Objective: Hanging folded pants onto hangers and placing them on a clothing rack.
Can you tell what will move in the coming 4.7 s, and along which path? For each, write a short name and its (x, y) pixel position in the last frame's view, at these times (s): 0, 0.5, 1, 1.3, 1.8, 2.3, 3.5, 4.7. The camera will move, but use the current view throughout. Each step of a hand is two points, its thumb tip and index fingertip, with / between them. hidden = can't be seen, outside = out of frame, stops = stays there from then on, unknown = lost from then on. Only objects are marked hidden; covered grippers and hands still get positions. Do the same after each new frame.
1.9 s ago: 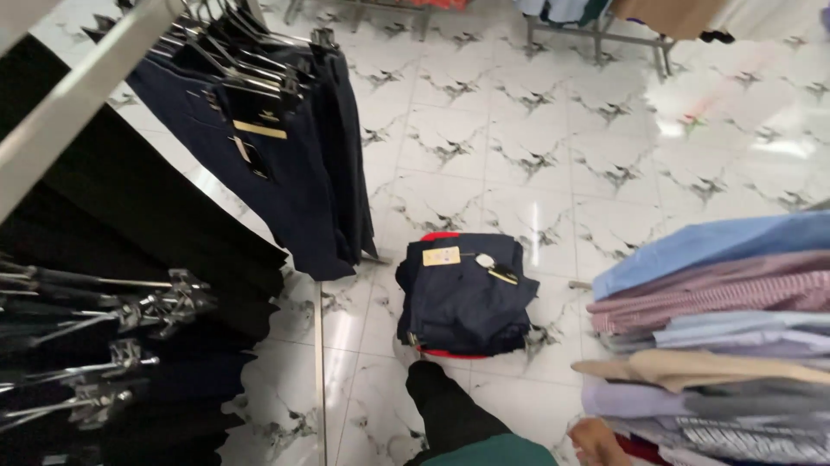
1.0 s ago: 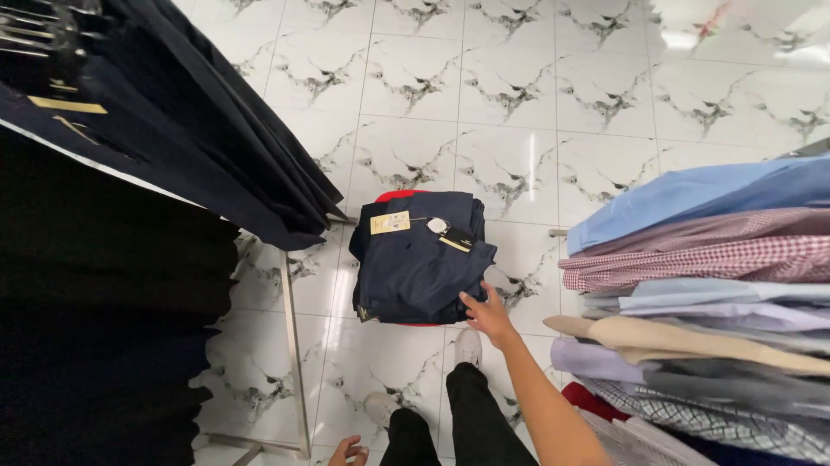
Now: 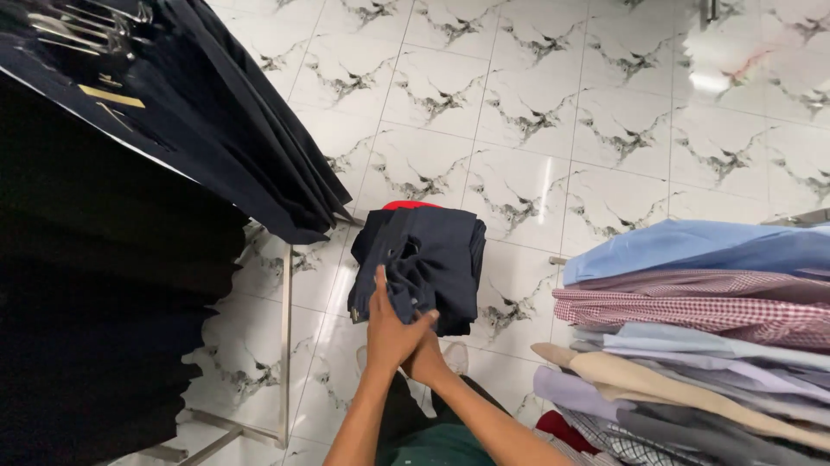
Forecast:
navy pants with tags: (410, 269) (387, 293) (350, 315) (340, 313) (351, 321) (388, 414) outside outside
left hand: (435, 313)/(374, 266) (351, 327)/(353, 296) (280, 303)/(272, 290) (252, 289)/(239, 264) (247, 309)/(235, 302) (264, 400)/(259, 404) outside outside
right hand: (396, 331)/(401, 307) (397, 313)/(419, 279) (421, 285)/(436, 265) (415, 333)/(434, 262) (460, 351)/(497, 301) (499, 442)/(550, 410) outside outside

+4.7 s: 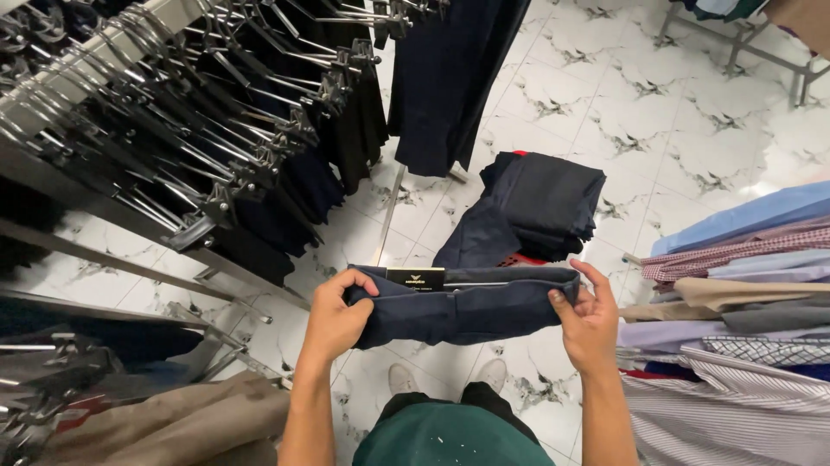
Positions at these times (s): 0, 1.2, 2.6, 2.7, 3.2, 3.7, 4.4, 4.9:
navy pants with tags: (460, 306) (500, 308) (567, 298) (578, 296) (638, 265) (694, 282) (701, 285) (660, 321)
left hand: (360, 306)/(374, 296) (449, 311)/(435, 285) (512, 242)/(515, 234) (516, 239)/(519, 231) (558, 207)/(542, 189) (657, 286)/(622, 253) (656, 294)/(664, 282) (705, 295)/(710, 262)
right hand: (554, 292)/(575, 262) (585, 288)/(606, 277) (677, 344)/(666, 331) (688, 341)/(688, 341) (773, 286)/(800, 258) outside (821, 218)/(828, 228) (696, 289)/(711, 278)

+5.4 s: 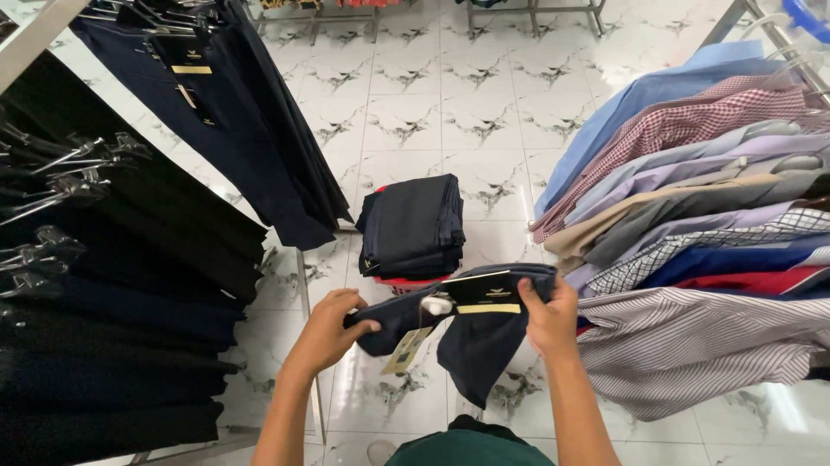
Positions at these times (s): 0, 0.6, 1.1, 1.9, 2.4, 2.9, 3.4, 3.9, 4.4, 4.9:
navy pants with tags: (469, 324) (467, 285) (425, 266) (306, 261) (237, 253) (207, 218) (226, 194) (214, 214) (190, 245) (225, 187)
left hand: (373, 327)/(366, 318) (374, 244)/(381, 245) (293, 240)/(321, 259) (256, 290)/(240, 270) (177, 307)/(190, 296) (143, 293)/(131, 277) (182, 265)/(181, 253) (171, 294)/(170, 289) (228, 187)/(221, 197) (211, 181)/(195, 194)
right hand: (518, 275)/(522, 274) (558, 233)/(560, 234) (497, 196)/(498, 218) (346, 167)/(365, 188) (274, 153)/(290, 172) (241, 127)/(257, 153) (220, 104)/(241, 128) (188, 132)/(227, 145) (165, 153)/(214, 155) (217, 173)/(207, 175)

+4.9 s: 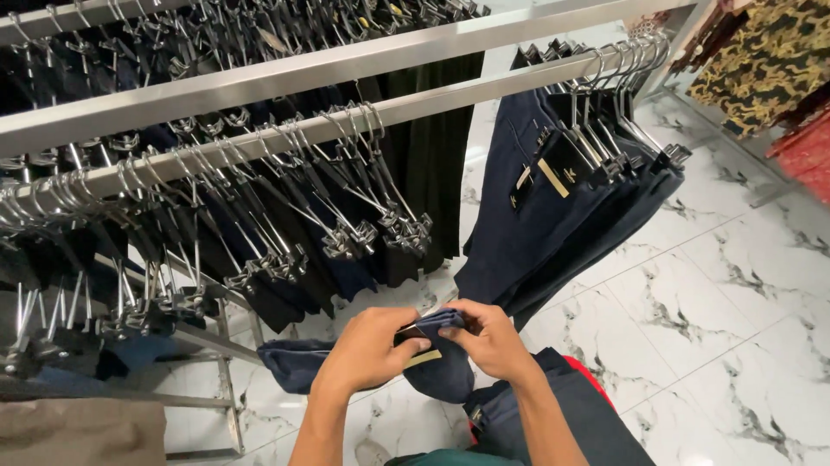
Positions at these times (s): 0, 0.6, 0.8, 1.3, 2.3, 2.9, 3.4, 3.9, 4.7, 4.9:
navy pants with tags: (428, 356) (424, 355) (434, 339) (454, 321) (478, 326) (485, 352) (458, 375) (438, 387) (418, 401) (416, 400)
metal clip hanger: hidden hidden hidden (381, 170) (481, 156) (480, 299) (428, 337) (369, 373) (326, 387) (325, 391)
left hand: (423, 342)/(398, 344) (416, 318)/(420, 317) (440, 324)/(426, 293) (419, 232)/(422, 218) (488, 232)/(505, 244) (508, 310)/(507, 277) (464, 336)/(465, 314) (400, 355)/(407, 338) (400, 362)/(397, 345) (398, 362)/(394, 340)
right hand: (440, 328)/(434, 316) (442, 314)/(428, 304) (457, 308)/(449, 299) (489, 285)/(480, 279) (514, 309)/(500, 298) (525, 324)/(512, 316) (498, 344)/(484, 337) (473, 348)/(462, 342) (431, 364)/(420, 348) (426, 363)/(417, 343)

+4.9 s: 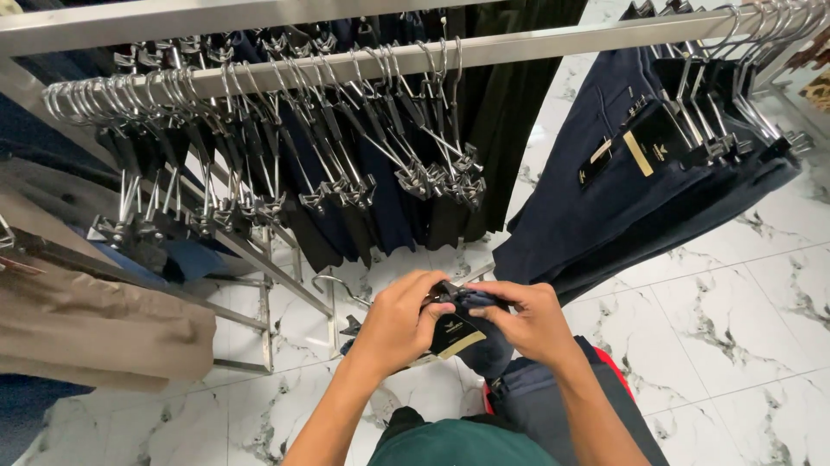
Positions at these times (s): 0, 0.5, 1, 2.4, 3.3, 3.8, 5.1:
navy pants with tags: (460, 339) (458, 323) (464, 306) (432, 322) (417, 321) (418, 306) (424, 317)
metal clip hanger: (376, 313) (385, 285) (443, 267) (509, 296) (496, 294) (498, 295) (485, 294)
left hand: (450, 300)/(448, 279) (468, 297)/(455, 264) (384, 292)/(382, 271) (430, 285)/(429, 281) (399, 284)/(400, 282) (399, 291)/(398, 289) (411, 291)/(411, 282)
right hand: (474, 309)/(469, 288) (477, 299)/(480, 274) (536, 282)/(543, 261) (441, 267)/(426, 246) (431, 290)/(419, 263) (426, 296)/(425, 267) (437, 299)/(442, 281)

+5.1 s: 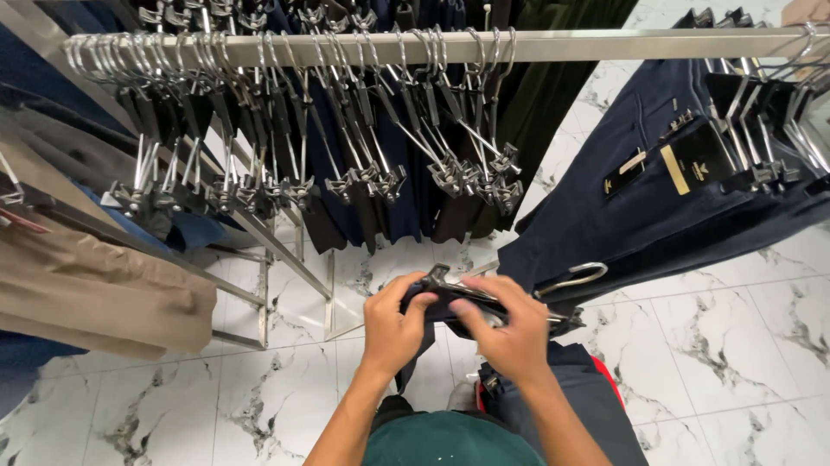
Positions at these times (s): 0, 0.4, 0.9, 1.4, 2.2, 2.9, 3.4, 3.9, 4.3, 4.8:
navy pants with tags: (441, 317) (437, 317) (440, 318) (470, 331) (464, 337) (445, 317) (402, 308) (387, 316) (407, 323) (418, 340)
metal clip hanger: (506, 300) (486, 286) (476, 282) (470, 294) (447, 297) (399, 282) (350, 263) (325, 262) (334, 270) (343, 281)
left hand: (429, 289)/(429, 279) (395, 279)/(396, 269) (368, 291)/(355, 250) (467, 302)/(469, 288) (447, 303)/(449, 295) (405, 281)/(399, 278) (357, 261)/(347, 260) (331, 260)/(321, 264) (340, 271)/(330, 272) (348, 277)/(336, 282)
right hand: (456, 301)/(464, 283) (497, 295)/(490, 285) (477, 288)/(477, 282) (488, 285)/(489, 267) (489, 283)/(479, 244) (489, 351)/(476, 301) (449, 345)/(436, 320) (433, 341)/(422, 311) (443, 342)/(433, 302) (453, 344)/(451, 326)

